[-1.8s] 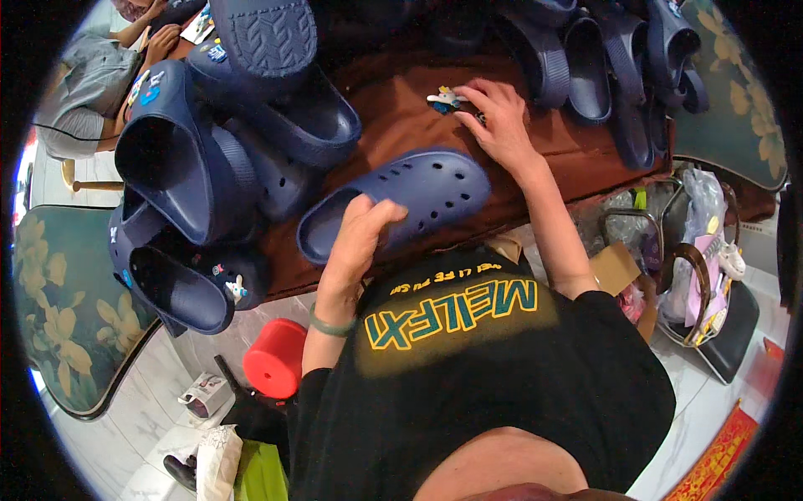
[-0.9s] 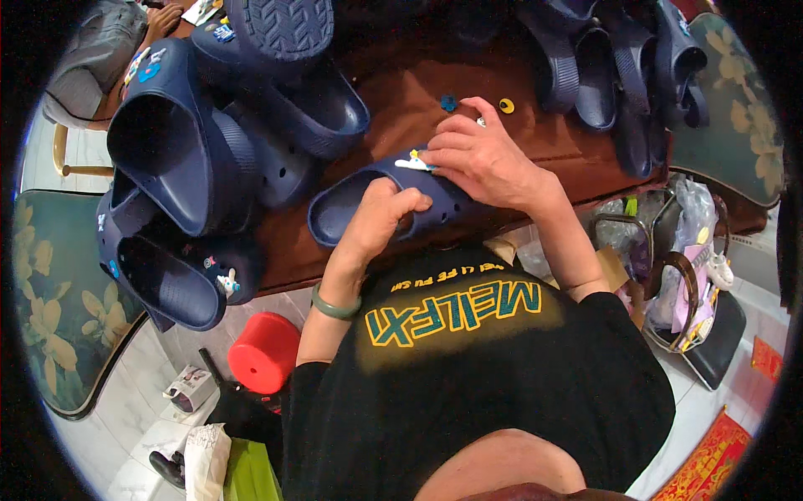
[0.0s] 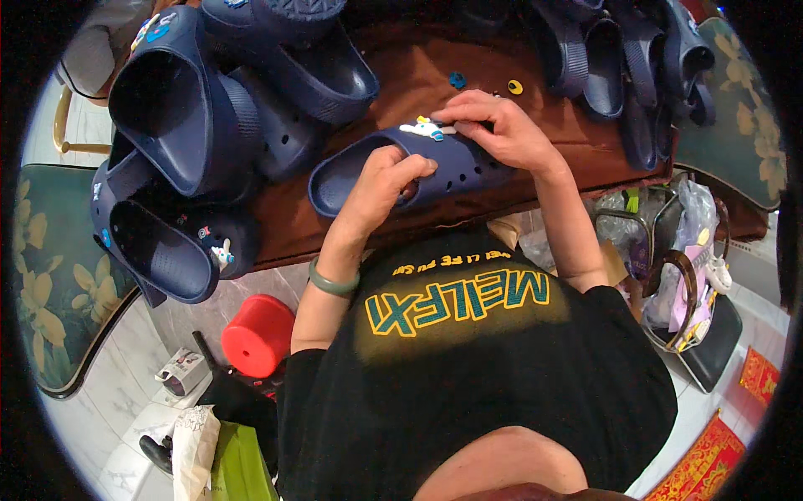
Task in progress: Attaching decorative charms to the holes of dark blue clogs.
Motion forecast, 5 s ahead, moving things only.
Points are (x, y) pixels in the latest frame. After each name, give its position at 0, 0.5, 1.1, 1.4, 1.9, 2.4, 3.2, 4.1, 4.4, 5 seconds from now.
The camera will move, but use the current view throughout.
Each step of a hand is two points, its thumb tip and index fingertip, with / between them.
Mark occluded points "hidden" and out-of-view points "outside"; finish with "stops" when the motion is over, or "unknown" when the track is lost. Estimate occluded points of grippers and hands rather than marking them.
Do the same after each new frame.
dark blue clog: (408, 165) (416, 158) (411, 145) (405, 147) (404, 146) (407, 146) (407, 146) (404, 152) (401, 156) (400, 157)
white bunny charm: (424, 128) (426, 126) (410, 112) (406, 113) (408, 111) (409, 113) (409, 109) (403, 121) stops
blue flower charm: (457, 80) (457, 80) (459, 80) (483, 104) (458, 155) (458, 143) (457, 142) (450, 159) (446, 165) (445, 165)
black and white panda charm: (492, 100) (492, 102) (482, 86) (476, 77) (476, 77) (476, 77) (476, 77) (476, 77) (476, 77) (470, 82)
left hand: (429, 159)/(426, 176) (439, 174)/(447, 169) (429, 149)/(437, 141) (427, 148)/(435, 145) (434, 148)/(440, 148) (451, 160)/(446, 148) (452, 152)/(450, 144) (439, 170)/(436, 158) (437, 175)/(434, 162) (439, 177)/(435, 157)
right hand: (458, 129)/(438, 121) (498, 106)/(496, 85) (466, 82)/(454, 67) (488, 114)/(478, 93) (463, 159)/(465, 145) (480, 179)/(466, 155) (467, 160)/(465, 148) (488, 108)/(487, 93) (484, 84)/(481, 70) (473, 84)/(474, 67)

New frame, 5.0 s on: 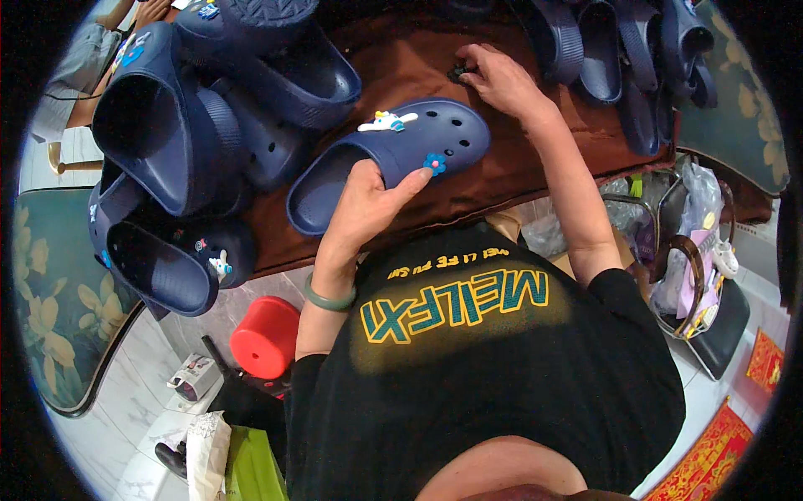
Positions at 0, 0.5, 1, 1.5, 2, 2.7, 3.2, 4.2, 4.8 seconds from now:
black and white panda charm: (458, 73) (455, 89) (429, 115) (422, 105) (429, 108) (434, 114) stops
yellow ring charm: (506, 73) (506, 73) (506, 73) (506, 73) (506, 73) (506, 73) (510, 77) (467, 144) (469, 146)
right hand: (464, 74)/(464, 56) (464, 96)/(458, 81) (454, 116)/(441, 103) (464, 128)/(440, 104) (459, 153)/(451, 123) (469, 151)/(455, 129) (512, 80)/(509, 65) (468, 147)/(470, 136) (467, 158)/(478, 144)

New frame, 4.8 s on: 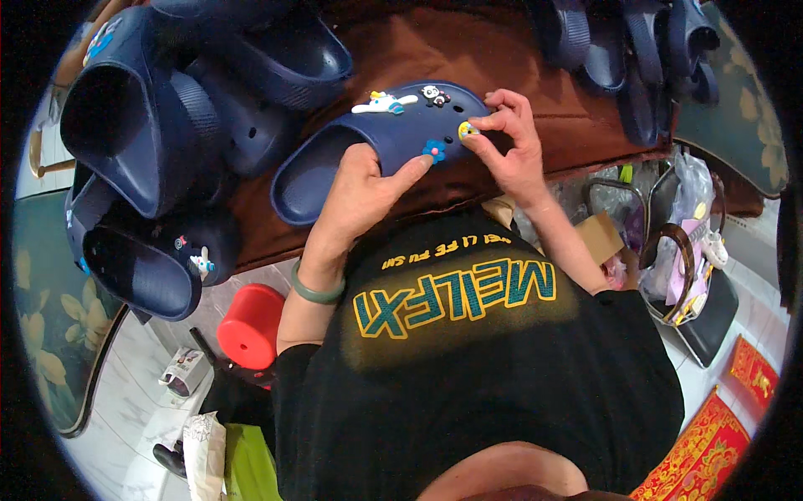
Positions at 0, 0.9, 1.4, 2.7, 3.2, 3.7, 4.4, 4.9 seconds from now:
white bunny charm: (384, 103) (365, 93) stops
blue flower charm: (434, 150) (423, 129) stops
black and white panda charm: (434, 95) (414, 77) stops
yellow ring charm: (467, 130) (450, 107) (457, 106) (469, 108) (481, 106) (443, 99) (467, 104) (454, 101)
left hand: (429, 160)/(427, 141) (419, 141)/(417, 121) (421, 143)/(417, 120) (424, 143)/(422, 125) stops
right hand: (463, 142)/(475, 128) (442, 119)/(458, 102) (455, 112)/(453, 96) (467, 123)/(469, 103) (486, 114)/(479, 99) (463, 108)/(453, 91) (477, 115)/(465, 93) (474, 103)/(462, 82)

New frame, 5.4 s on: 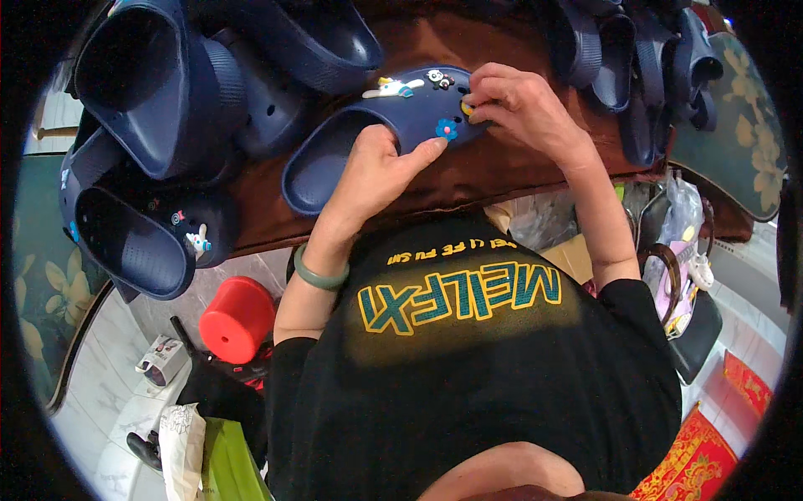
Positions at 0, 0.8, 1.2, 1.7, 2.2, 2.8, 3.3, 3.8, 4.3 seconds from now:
dark blue clog: (389, 127) (391, 126) (391, 125) (395, 125) (396, 126) (392, 127) (393, 129) (393, 122) (424, 98)
white bunny charm: (393, 88) (390, 85) (387, 88) (389, 88) (389, 89) (390, 91) (388, 90) (388, 84) (371, 74)
blue flower charm: (447, 128) (440, 126) (438, 129) (438, 129) (440, 132) (444, 134) (440, 132) (439, 126) (419, 109)
black and white panda charm: (440, 79) (436, 77) (434, 79) (436, 79) (437, 80) (438, 82) (435, 80) (437, 75) (414, 47)
yellow ring charm: (468, 106) (470, 101) (459, 106) (471, 105) (469, 107) (469, 113) (469, 117) (466, 113) (454, 84)
left hand: (442, 143)/(439, 125) (441, 140)/(439, 121) (441, 140)/(439, 121) (440, 143)/(433, 122) (440, 146)/(439, 126) (441, 146)/(440, 126) (441, 144)/(439, 127) (437, 140)/(433, 123) (414, 123)/(415, 96)
right hand: (478, 113)/(473, 100) (478, 113)/(475, 92) (466, 111)/(466, 101) (489, 105)/(477, 91) (477, 113)/(468, 85) (477, 120)/(469, 105) (460, 129)/(479, 106) (469, 126)/(478, 110) (468, 168)/(478, 131)

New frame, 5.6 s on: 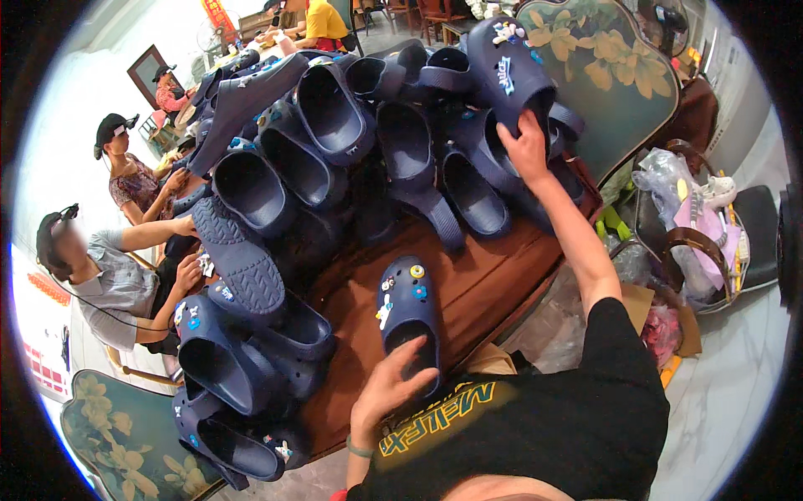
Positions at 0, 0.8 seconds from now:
dark blue clog with cartoon charms: (514, 81) (327, 368)
left hand: (433, 369)/(422, 338) (351, 424)/(349, 390)
right hand: (501, 125)/(509, 111) (436, 353)/(433, 307)

